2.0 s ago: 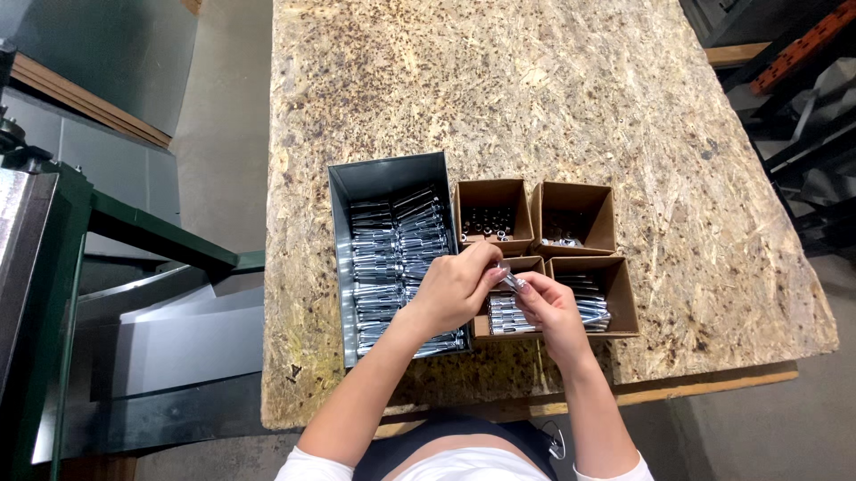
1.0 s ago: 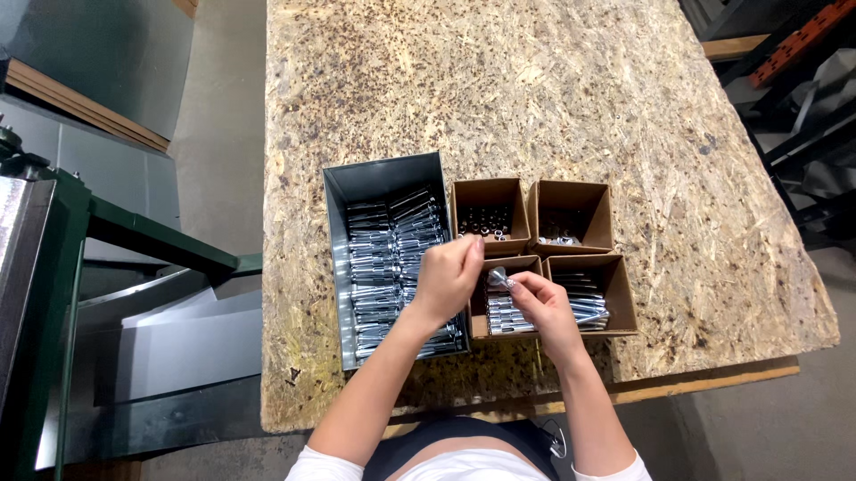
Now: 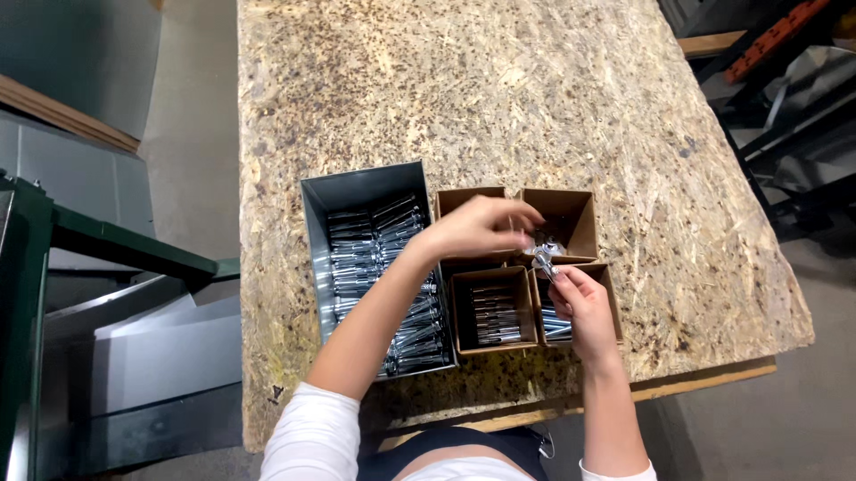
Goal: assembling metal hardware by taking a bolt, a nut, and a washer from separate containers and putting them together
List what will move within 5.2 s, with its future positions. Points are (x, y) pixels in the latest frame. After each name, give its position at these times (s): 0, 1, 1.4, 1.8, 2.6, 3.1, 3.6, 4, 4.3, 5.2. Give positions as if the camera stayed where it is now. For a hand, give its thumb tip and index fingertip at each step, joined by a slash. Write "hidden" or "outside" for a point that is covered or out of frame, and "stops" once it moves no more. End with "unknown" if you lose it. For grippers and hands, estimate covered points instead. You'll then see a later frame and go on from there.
silver anchor bolt: (547, 267) (625, 297) (563, 299) (522, 312) (564, 289) (575, 285) hidden hidden hidden hidden
left hand: (523, 236)/(531, 220) (544, 241)/(545, 238) (560, 274)/(560, 269) (494, 304)/(494, 304) (497, 297)/(499, 300) (487, 307)/(487, 305) (432, 312)/(431, 307) (372, 300)/(377, 296) (383, 307)/(390, 301) (372, 249)/(375, 236)
right hand: (556, 275)/(543, 274) (635, 307)/(621, 301) (575, 289)/(559, 287) (529, 293)/(511, 307) (579, 293)/(566, 292) (583, 298)/(582, 284) (574, 293)/(569, 293) (558, 305)/(552, 298) (521, 312)/(508, 307) (482, 317)/(472, 319)

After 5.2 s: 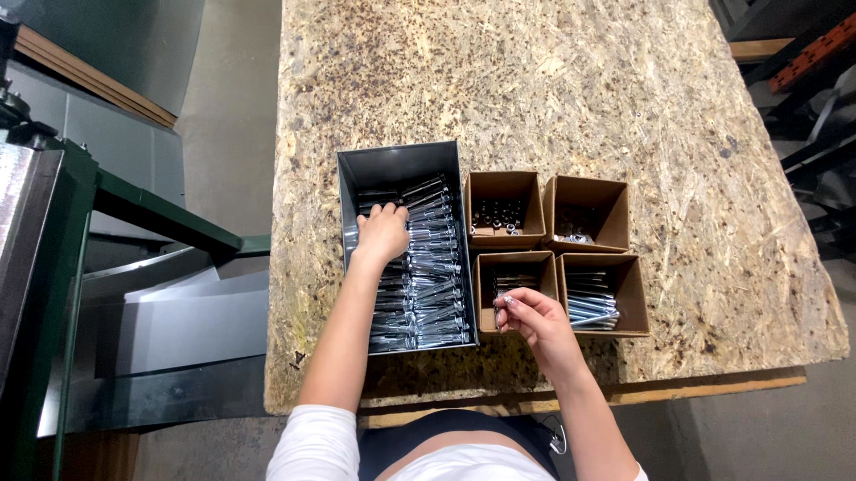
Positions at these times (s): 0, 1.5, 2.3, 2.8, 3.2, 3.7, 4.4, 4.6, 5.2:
silver anchor bolt: hidden (492, 282) (496, 282) (501, 283) (538, 270) (577, 265) (618, 223) (652, 234) (665, 254)
flat metal washer: hidden hidden (490, 278) (513, 270) (530, 264) (571, 258) (614, 219) hidden hidden
left hand: (399, 231)/(403, 218) (483, 278)/(479, 274) (483, 282)/(487, 272) (494, 264)/(482, 272) (497, 204)/(488, 200) (501, 227)/(500, 224) (610, 214)/(618, 198) (604, 213)/(601, 205) (604, 227)/(599, 223)
right hand: (509, 300)/(498, 302) (496, 286)/(486, 276) (505, 285)/(495, 276) (504, 285)/(495, 277) (544, 274)/(538, 263) (584, 270)/(576, 261) (624, 226)/(617, 218) (655, 240)/(651, 233) (673, 263)/(669, 253)

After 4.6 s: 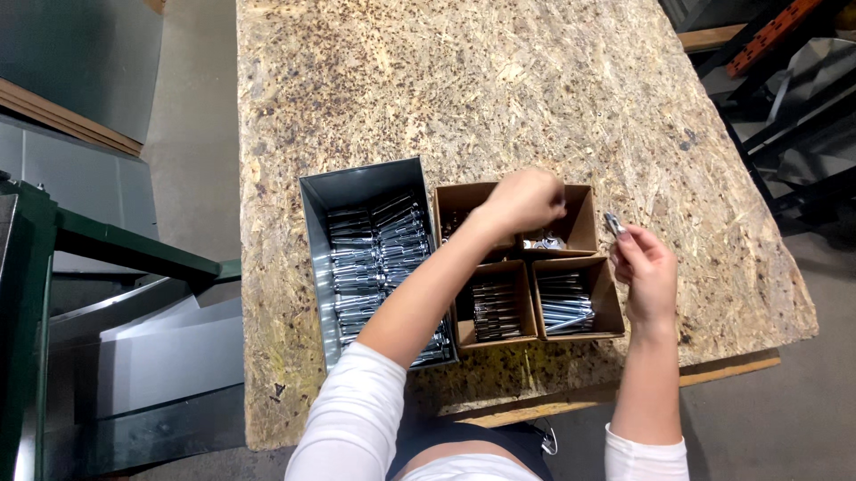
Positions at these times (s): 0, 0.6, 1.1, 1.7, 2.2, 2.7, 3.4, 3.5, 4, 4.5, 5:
silver anchor bolt: (617, 228) (630, 247) (554, 274) (580, 273) (593, 283) hidden hidden hidden hidden hidden hidden
left hand: (570, 211)/(566, 203) (573, 223)/(568, 219) (541, 278)/(545, 265) (478, 295)/(480, 292) (488, 296)/(491, 290) (453, 332)/(441, 339) (381, 309)/(377, 316) (382, 313)/(381, 318) (370, 280)/(374, 269) (381, 257)/(376, 245) (376, 220)/(375, 216)
right hand: (620, 234)/(615, 227) (638, 255)/(634, 245) (563, 259)/(550, 255) (589, 280)/(582, 278) (590, 296)/(590, 274) (574, 302)/(567, 300) (543, 301)/(541, 290) (516, 312)/(509, 305) (483, 310)/(473, 306) (498, 300)/(488, 299) (492, 297)/(483, 297)

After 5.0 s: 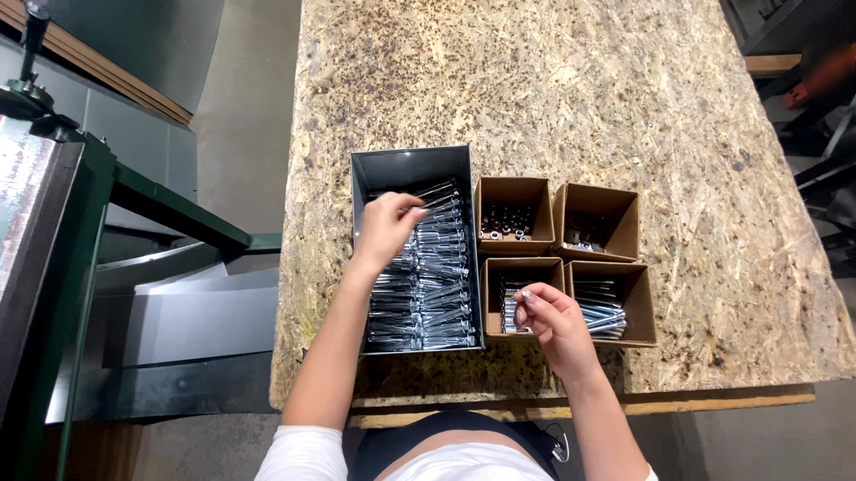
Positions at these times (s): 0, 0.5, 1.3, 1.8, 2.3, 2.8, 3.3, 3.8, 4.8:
silver anchor bolt: (405, 210) (520, 282) (522, 289) (517, 292) (528, 297) (533, 290) (555, 278) (596, 289) (615, 239)
flat metal washer: hidden hidden (517, 283) hidden hidden hidden (550, 273) (590, 281) (610, 232)
left hand: (420, 208)/(419, 204) (518, 273)/(519, 263) (500, 268)/(501, 284) (516, 266)/(493, 296) (530, 272)/(511, 286) (526, 281)/(532, 271) (540, 244)/(523, 270) (511, 225)/(509, 224) (612, 254)/(615, 228)
right hand: (528, 297)/(518, 295) (522, 285)/(504, 282) (524, 292)/(514, 289) (518, 295)/(508, 291) (528, 296)/(519, 296) (537, 291)/(521, 289) (556, 288)/(553, 279) (602, 290)/(591, 282) (622, 242)/(611, 239)

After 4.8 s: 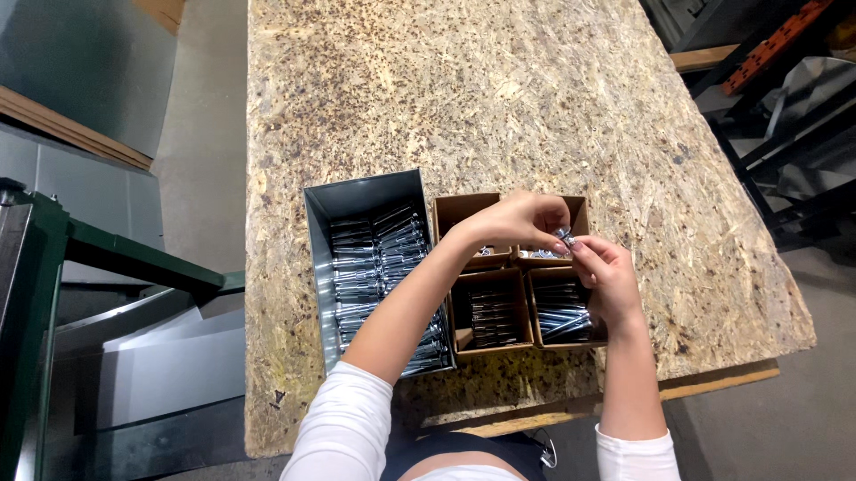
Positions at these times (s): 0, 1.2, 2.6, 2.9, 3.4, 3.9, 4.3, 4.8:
silver anchor bolt: (567, 240) (565, 276) (549, 294) (545, 297) (507, 315) (574, 293) hidden hidden
left hand: (565, 256)/(565, 229) (545, 272)/(544, 263) (487, 294)/(488, 296) (487, 296)/(492, 293) (491, 319)/(493, 313) (465, 307)/(466, 303) (421, 308)/(424, 311) (356, 304)/(361, 301)
right hand: (575, 242)/(564, 240) (575, 252)/(554, 263) (564, 290)/(552, 297) (560, 294)/(550, 299) (506, 316)/(497, 315) (587, 303)/(577, 290) (570, 301)/(563, 299) (544, 304)/(535, 295)

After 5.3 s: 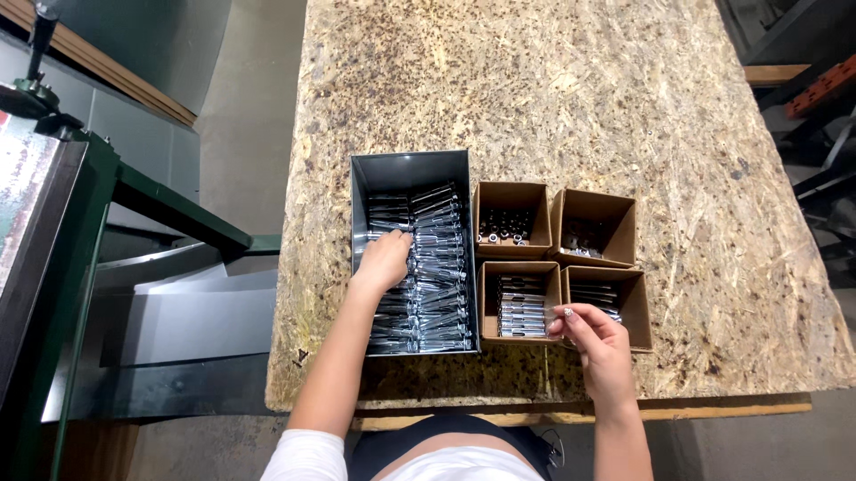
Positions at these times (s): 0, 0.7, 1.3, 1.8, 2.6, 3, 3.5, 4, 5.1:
silver anchor bolt: hidden (419, 224) (496, 293) (509, 305) (516, 302) (518, 303) (521, 302) (532, 298) (580, 292)
flat metal washer: hidden hidden (491, 289) (505, 304) (512, 299) (517, 298) (523, 296) (528, 294) (575, 286)
left hand: (392, 255)/(406, 246) (413, 236)/(422, 217) (495, 299)/(486, 280) (502, 279)/(479, 322) (507, 292)/(500, 295) (509, 292)/(502, 294) (514, 294)/(515, 288) (520, 292)/(524, 286) (524, 231)/(524, 220)
right hand: (567, 316)/(555, 310) (539, 311)/(527, 307) (506, 297)/(490, 284) (513, 311)/(506, 304) (521, 303)/(510, 303) (521, 302)/(510, 304) (525, 304)/(513, 303) (535, 299)/(524, 297) (584, 292)/(574, 288)

